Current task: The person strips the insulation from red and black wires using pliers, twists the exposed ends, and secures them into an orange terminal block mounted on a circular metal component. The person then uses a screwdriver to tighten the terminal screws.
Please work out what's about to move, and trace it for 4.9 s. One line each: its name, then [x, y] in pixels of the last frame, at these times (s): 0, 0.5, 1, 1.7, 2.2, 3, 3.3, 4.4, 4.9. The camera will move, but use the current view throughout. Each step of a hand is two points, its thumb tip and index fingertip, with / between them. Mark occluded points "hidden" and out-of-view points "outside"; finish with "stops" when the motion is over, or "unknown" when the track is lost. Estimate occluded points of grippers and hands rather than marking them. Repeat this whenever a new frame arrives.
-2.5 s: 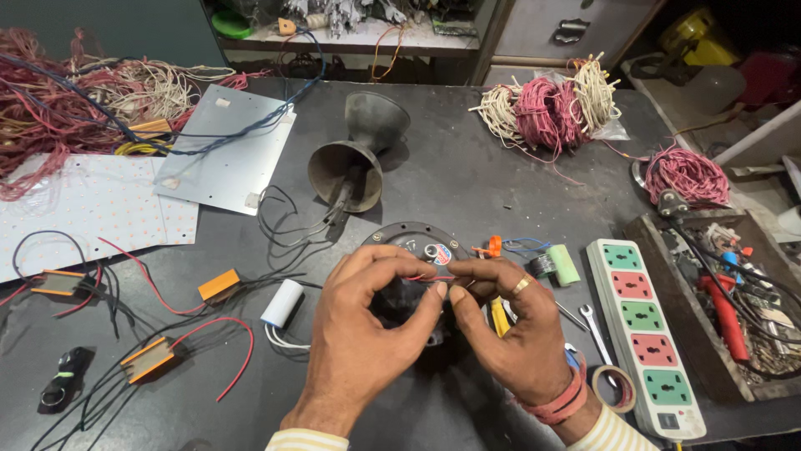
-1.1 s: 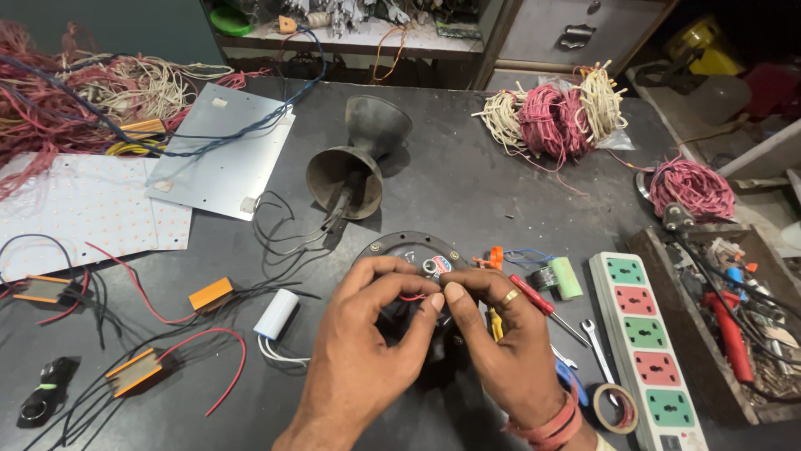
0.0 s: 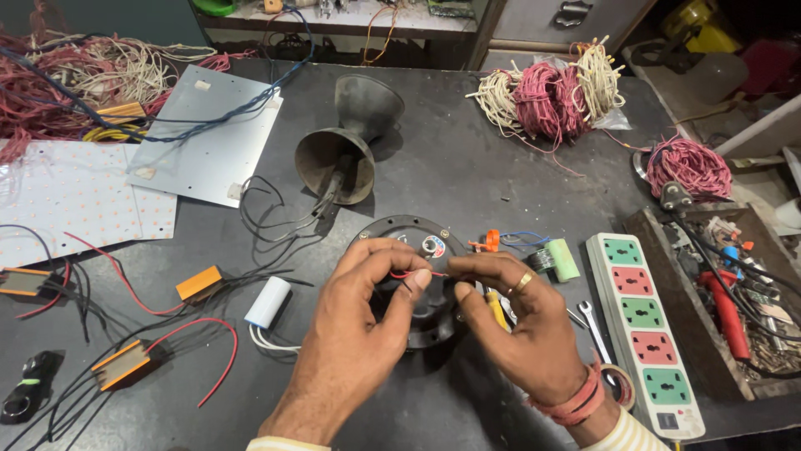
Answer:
right hand: [462, 295]/[458, 267] [457, 292]/[456, 290] [480, 289]/[459, 278] [462, 287]/[450, 295] [460, 287]/[449, 282] [463, 291]/[453, 282] [473, 282]/[461, 287] [446, 304]/[442, 291] [447, 302]/[448, 293]

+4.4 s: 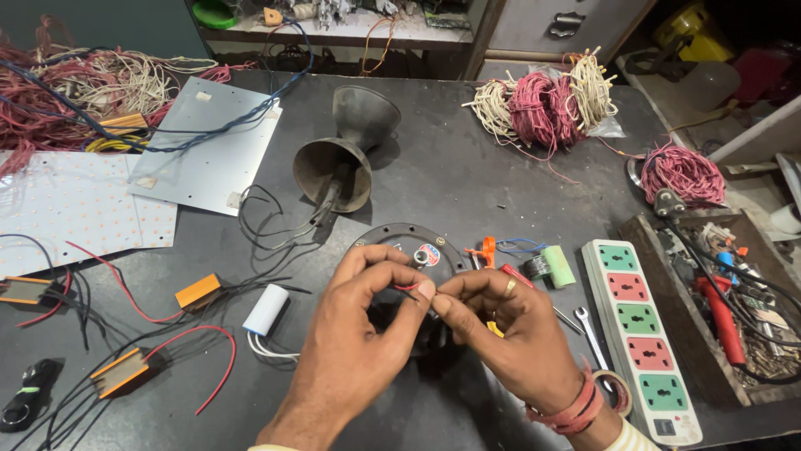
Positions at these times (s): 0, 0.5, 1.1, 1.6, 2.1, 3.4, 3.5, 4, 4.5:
left hand: [425, 294]/[418, 287] [428, 296]/[422, 283] [430, 292]/[422, 282] [435, 280]/[422, 274] [433, 287]/[421, 279] [431, 287]/[418, 285] [434, 282]/[419, 280] [431, 296]/[417, 290] [431, 294]/[420, 287]
right hand: [443, 310]/[439, 298] [444, 308]/[445, 299] [452, 302]/[470, 247] [461, 300]/[466, 246] [461, 295]/[452, 292] [469, 291]/[462, 278] [469, 293]/[457, 281] [456, 301]/[451, 295] [457, 298]/[450, 291]

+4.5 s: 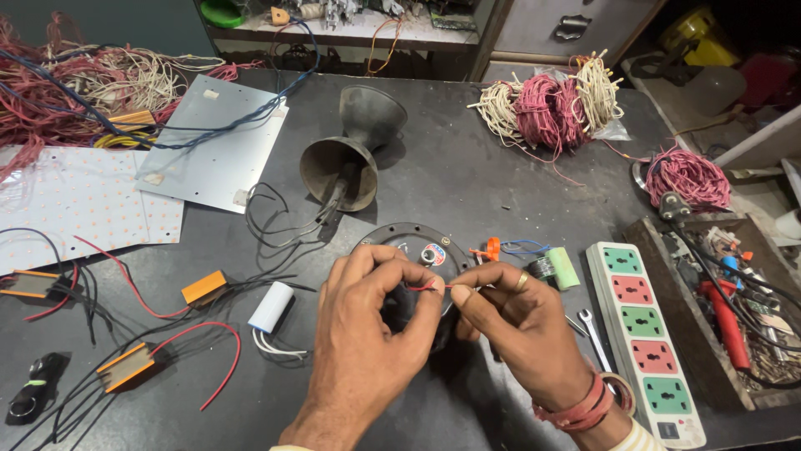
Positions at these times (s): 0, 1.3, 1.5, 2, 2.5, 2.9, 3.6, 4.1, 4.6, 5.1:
blue-handled wire stripper pliers: hidden hidden hidden hidden hidden hidden hidden [535, 359] [538, 354] [573, 319]
right hand: [462, 298]/[454, 291] [473, 294]/[456, 294] [467, 285]/[451, 296] [461, 300]/[455, 298] [462, 307]/[464, 304] [476, 290]/[468, 294] [468, 299]/[457, 293] [509, 288]/[500, 284] [534, 395]/[555, 331] [551, 300]/[557, 302]

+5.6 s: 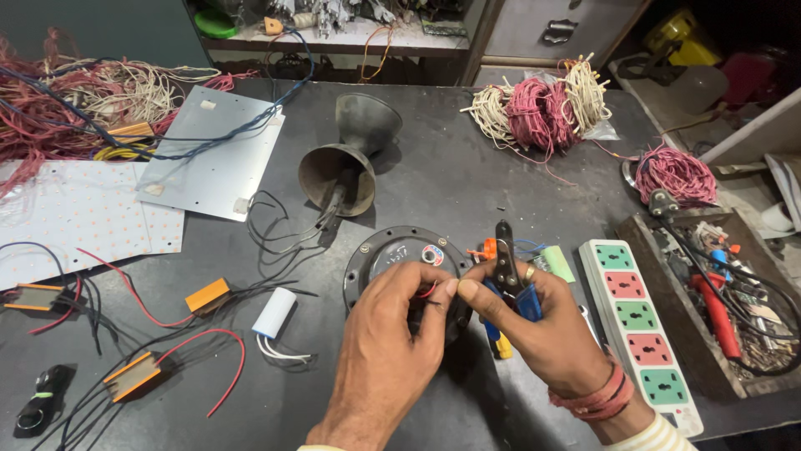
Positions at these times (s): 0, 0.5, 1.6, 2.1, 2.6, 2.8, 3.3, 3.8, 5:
blue-handled wire stripper pliers: [512, 283] [517, 282] [481, 302] [476, 306] [489, 299] [517, 284] [517, 285] [477, 307] [471, 309]
right hand: [469, 294]/[463, 288] [486, 273]/[489, 262] [476, 311]/[474, 257] [476, 321]/[474, 272] [476, 295]/[487, 275] [487, 278]/[489, 272] [476, 281]/[476, 269] [472, 323]/[473, 274] [470, 325]/[474, 293]

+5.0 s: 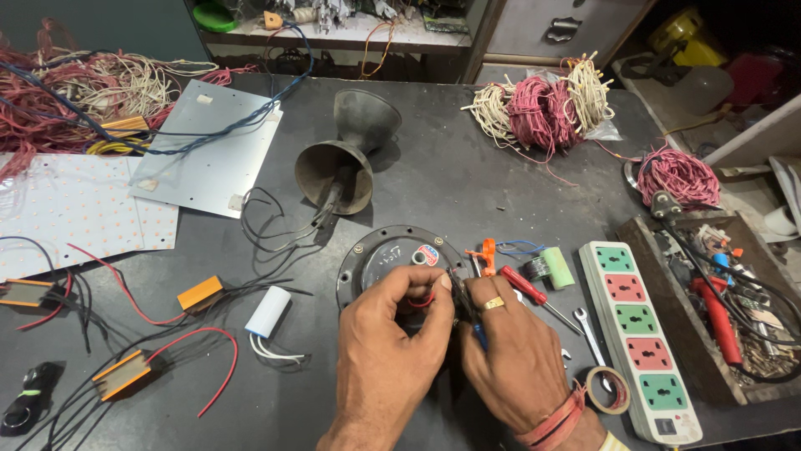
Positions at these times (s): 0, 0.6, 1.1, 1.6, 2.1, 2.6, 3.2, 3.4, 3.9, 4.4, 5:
right hand: [467, 327]/[472, 294] [472, 322]/[470, 272] [463, 322]/[470, 298] [470, 316]/[468, 274] [471, 321]/[469, 270] [464, 322]/[470, 283] [464, 322]/[471, 287] [467, 321]/[469, 275] [468, 318]/[469, 265] stops

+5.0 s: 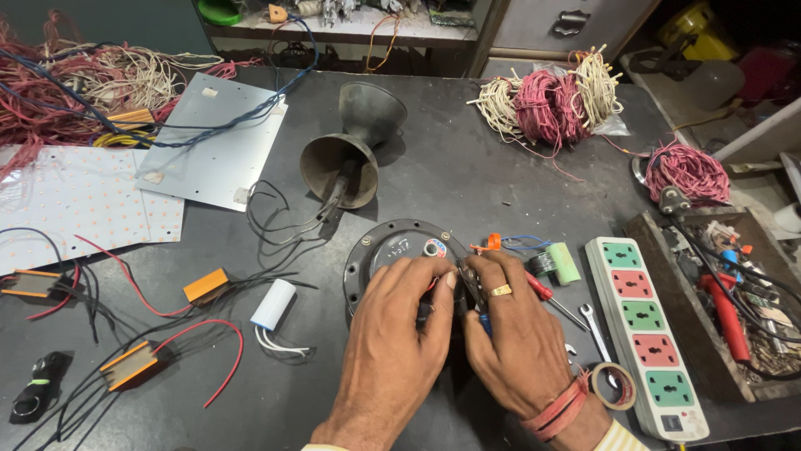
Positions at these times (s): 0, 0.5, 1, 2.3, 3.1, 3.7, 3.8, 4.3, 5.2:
blue-handled wire stripper pliers: [476, 296] [575, 238] [532, 265] [514, 274] [538, 273] [548, 266] [553, 263] [548, 308] [541, 362]
short red and black motor lead wires: [431, 284] [417, 297] [426, 287] [426, 285] [427, 285] [430, 284] stops
right hand: [474, 315]/[474, 257] [533, 257]/[527, 256] [502, 260]/[492, 257] [498, 291]/[475, 258] [538, 267]/[495, 269] [547, 270]/[525, 247] [552, 271]/[521, 247] [567, 307]/[548, 321] [560, 360]/[518, 362]

